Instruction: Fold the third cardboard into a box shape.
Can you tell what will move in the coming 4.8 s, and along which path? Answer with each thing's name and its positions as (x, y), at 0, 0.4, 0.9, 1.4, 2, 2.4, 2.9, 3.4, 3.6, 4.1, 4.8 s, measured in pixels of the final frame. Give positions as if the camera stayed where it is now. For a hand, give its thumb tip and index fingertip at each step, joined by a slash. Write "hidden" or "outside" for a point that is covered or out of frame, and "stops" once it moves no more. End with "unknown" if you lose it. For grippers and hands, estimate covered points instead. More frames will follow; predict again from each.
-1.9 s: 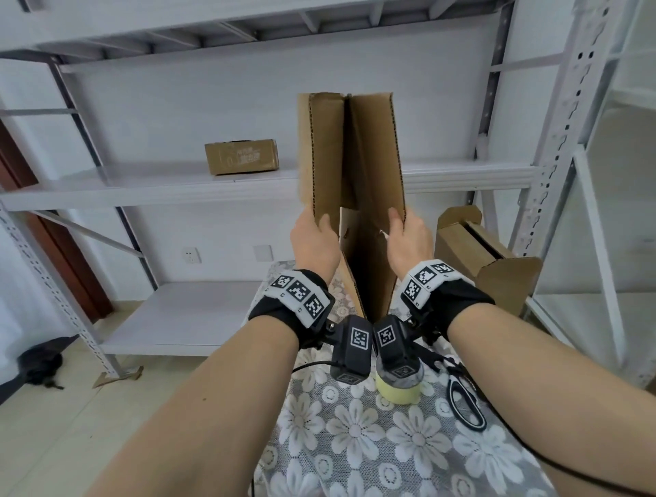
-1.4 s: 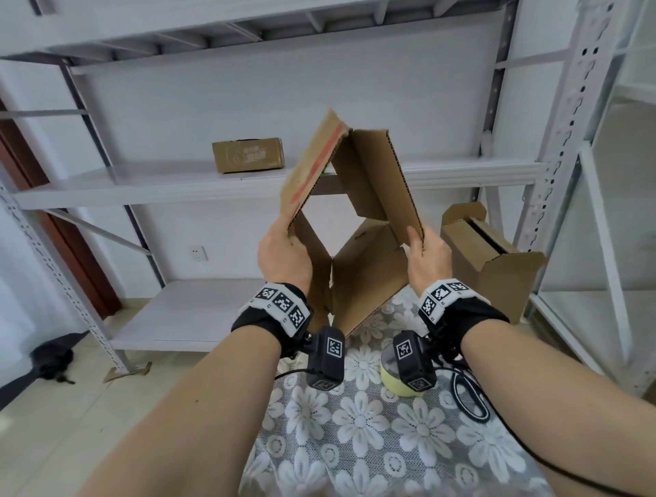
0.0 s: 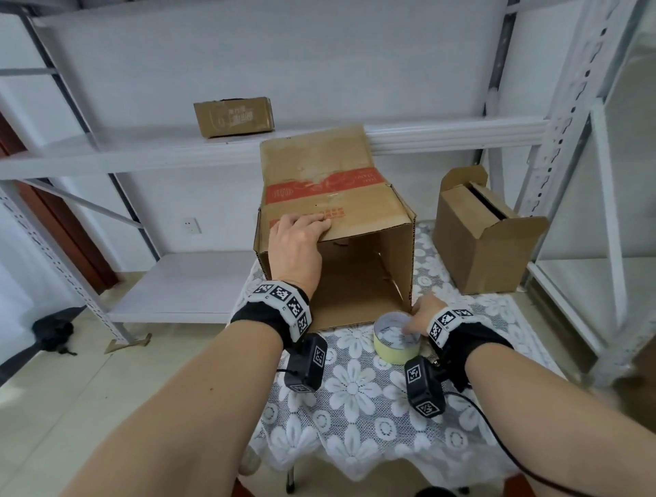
brown cardboard box with red stripe: (336, 231) (334, 232) (326, 233) (330, 233) (325, 233) (332, 229) (343, 226) (344, 217) stops
left hand: (305, 242)/(325, 221) (302, 252)/(323, 231) (313, 261)/(319, 228) (297, 253)/(282, 201) (292, 247)/(283, 202) (294, 237)/(297, 198) (295, 236)/(303, 199) (294, 235)/(303, 198) (300, 243)/(302, 199) (301, 245)/(303, 198) (295, 221)/(281, 229)
right hand: (399, 330)/(412, 324) (418, 322)/(424, 320) (391, 242)/(379, 217) (379, 239)/(374, 227) (374, 231)/(377, 203) (388, 231)/(389, 211) (350, 301)/(343, 285) (353, 305)/(342, 291) (353, 272)/(354, 267) (352, 257)/(353, 257) (351, 274)/(352, 250)

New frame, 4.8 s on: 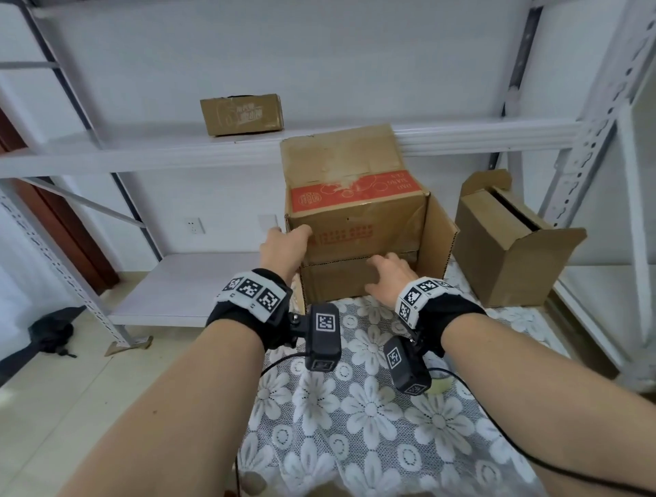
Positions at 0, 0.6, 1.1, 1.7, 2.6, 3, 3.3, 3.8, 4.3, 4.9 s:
brown cardboard box with red stripe: (359, 220) (363, 220) (376, 218) (377, 221) (368, 215) (369, 213) (373, 215) (392, 220) (385, 224) (369, 226)
left hand: (311, 229)/(294, 236) (305, 231)/(309, 230) (341, 241)/(311, 226) (358, 246)/(297, 225) (366, 226)/(303, 243) (364, 224)/(301, 243) (361, 209)/(295, 217) (366, 231)/(372, 218) (329, 250)/(324, 246) (357, 303)/(350, 255)
right hand: (368, 286)/(368, 259) (327, 320)/(331, 295) (360, 273)/(357, 281) (471, 227)/(501, 188) (391, 229)/(435, 222) (389, 228)/(439, 224) (406, 206)/(452, 185) (411, 253)/(413, 251) (439, 254)/(446, 273) (439, 276)/(444, 275)

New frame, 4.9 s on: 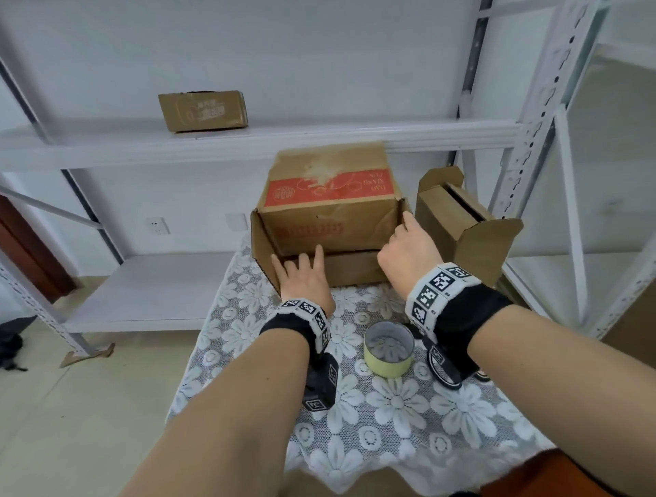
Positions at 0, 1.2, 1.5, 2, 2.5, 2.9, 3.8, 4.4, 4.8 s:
brown cardboard box with red stripe: (330, 220) (343, 236) (340, 233) (339, 239) (345, 245) (353, 248) (343, 252) (360, 245) (357, 248)
left hand: (321, 296)/(314, 250) (273, 282)/(297, 234) (266, 263)/(252, 264) (269, 248)/(257, 240) (276, 248)/(267, 245) (273, 227)/(259, 213) (286, 270)/(279, 252) (333, 226)/(303, 223) (317, 231)/(307, 229)
right hand: (396, 266)/(400, 265) (372, 314)/(377, 311) (366, 310)/(373, 305) (346, 315)/(357, 303) (371, 234)/(366, 249) (399, 201)/(384, 208) (334, 221)/(329, 225) (322, 275)/(324, 277) (358, 242)/(363, 253)

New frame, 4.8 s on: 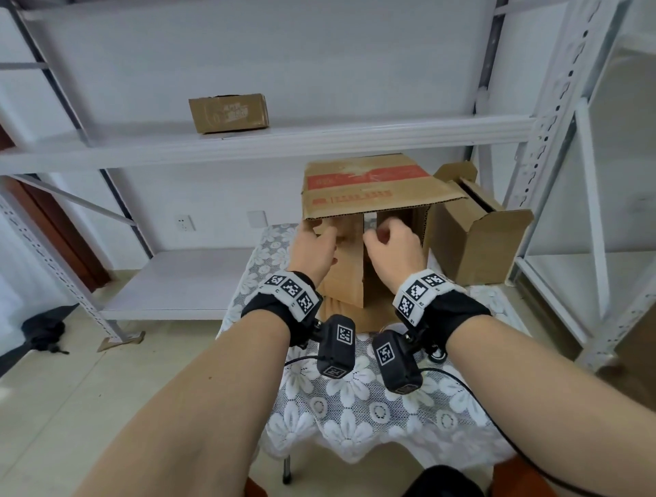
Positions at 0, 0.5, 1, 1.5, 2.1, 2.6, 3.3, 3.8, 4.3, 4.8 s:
brown cardboard box with red stripe: (369, 236) (364, 238) (363, 235) (369, 233) (365, 233) (362, 224) (366, 223) (363, 225) (346, 194) (333, 239)
left hand: (332, 221)/(324, 220) (318, 207)/(321, 230) (309, 215)/(334, 235) (316, 218)/(329, 222) (329, 237)/(305, 261) (328, 245)/(312, 271) (330, 247)/(309, 236) (325, 236)/(306, 226) (293, 180)/(273, 185) (279, 204)/(262, 185)
right hand: (370, 230)/(375, 240) (432, 252)/(431, 232) (409, 202)/(393, 213) (454, 232)/(425, 232) (428, 250)/(420, 267) (428, 266)/(430, 272) (414, 242)/(431, 237) (408, 236)/(416, 231) (396, 185)/(400, 202) (386, 203)/(399, 210)

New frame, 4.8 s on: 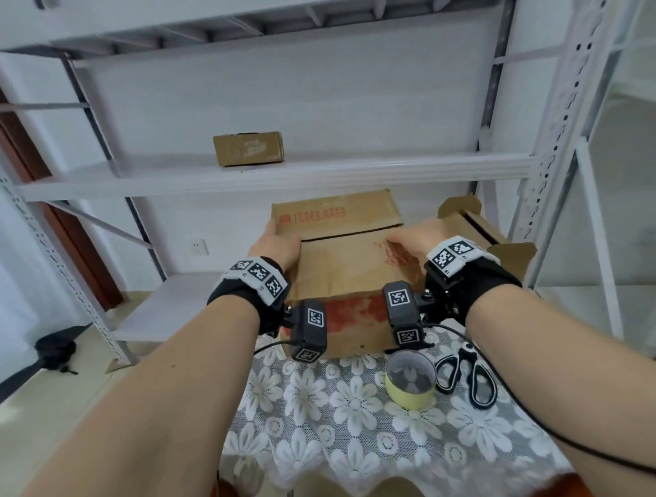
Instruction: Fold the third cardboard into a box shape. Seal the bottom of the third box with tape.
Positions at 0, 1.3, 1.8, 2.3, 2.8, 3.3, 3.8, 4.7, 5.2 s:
brown cardboard box with red stripe: (343, 268) (349, 285) (349, 288) (345, 290) (341, 288) stops
yellowish tape roll: (411, 380) (411, 380) (415, 377) (413, 305) (372, 234) (355, 231) (359, 229) (355, 231) (343, 227)
left hand: (293, 234)/(278, 216) (379, 289)/(349, 244) (377, 290)/(348, 245) (376, 288)/(347, 244) (351, 213)/(345, 238) (376, 253)/(361, 239) (367, 258)/(352, 241) (368, 251)/(341, 228) (317, 235)/(322, 237)
right hand: (394, 235)/(406, 243) (427, 297)/(427, 287) (423, 356)/(426, 350) (420, 326)/(394, 310) (379, 233)/(379, 235) (368, 225)/(355, 222) (348, 216)/(358, 209) (347, 217)/(358, 211) (349, 218)/(355, 227)

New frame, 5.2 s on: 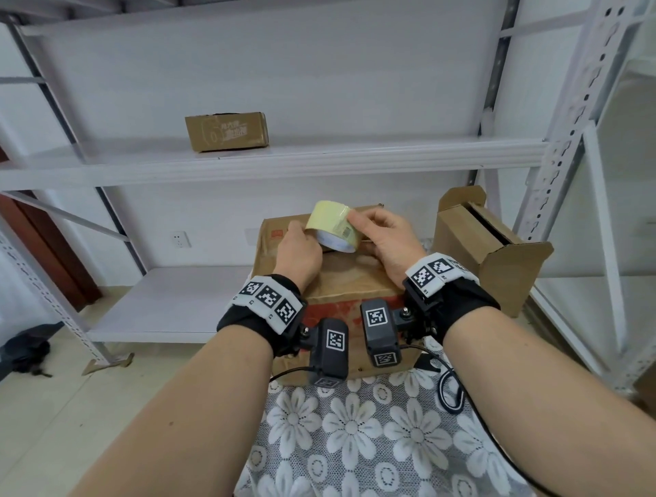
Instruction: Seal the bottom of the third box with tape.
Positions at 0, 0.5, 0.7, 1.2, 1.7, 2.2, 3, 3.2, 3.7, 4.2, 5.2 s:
yellowish tape roll: (334, 225) (339, 222) (333, 221) (339, 221) (341, 223) (340, 228) (340, 225) (340, 227) stops
left hand: (305, 234)/(310, 235) (341, 200)/(321, 212) (333, 198)/(323, 216) (351, 220)/(319, 201) (356, 227)/(322, 203) (343, 207)/(331, 225) (334, 209)/(342, 229) (346, 213)/(329, 219) (343, 211)/(330, 217) (356, 241)/(329, 211) (349, 218)/(333, 218)
right hand: (342, 215)/(349, 226) (347, 211)/(343, 227) (339, 231)/(339, 234) (350, 212)/(345, 227) (355, 207)/(347, 230) (344, 219)/(351, 235) (341, 231)/(339, 232) (346, 222)/(341, 231) (354, 215)/(339, 225) (360, 210)/(348, 223) (346, 223)/(337, 228)

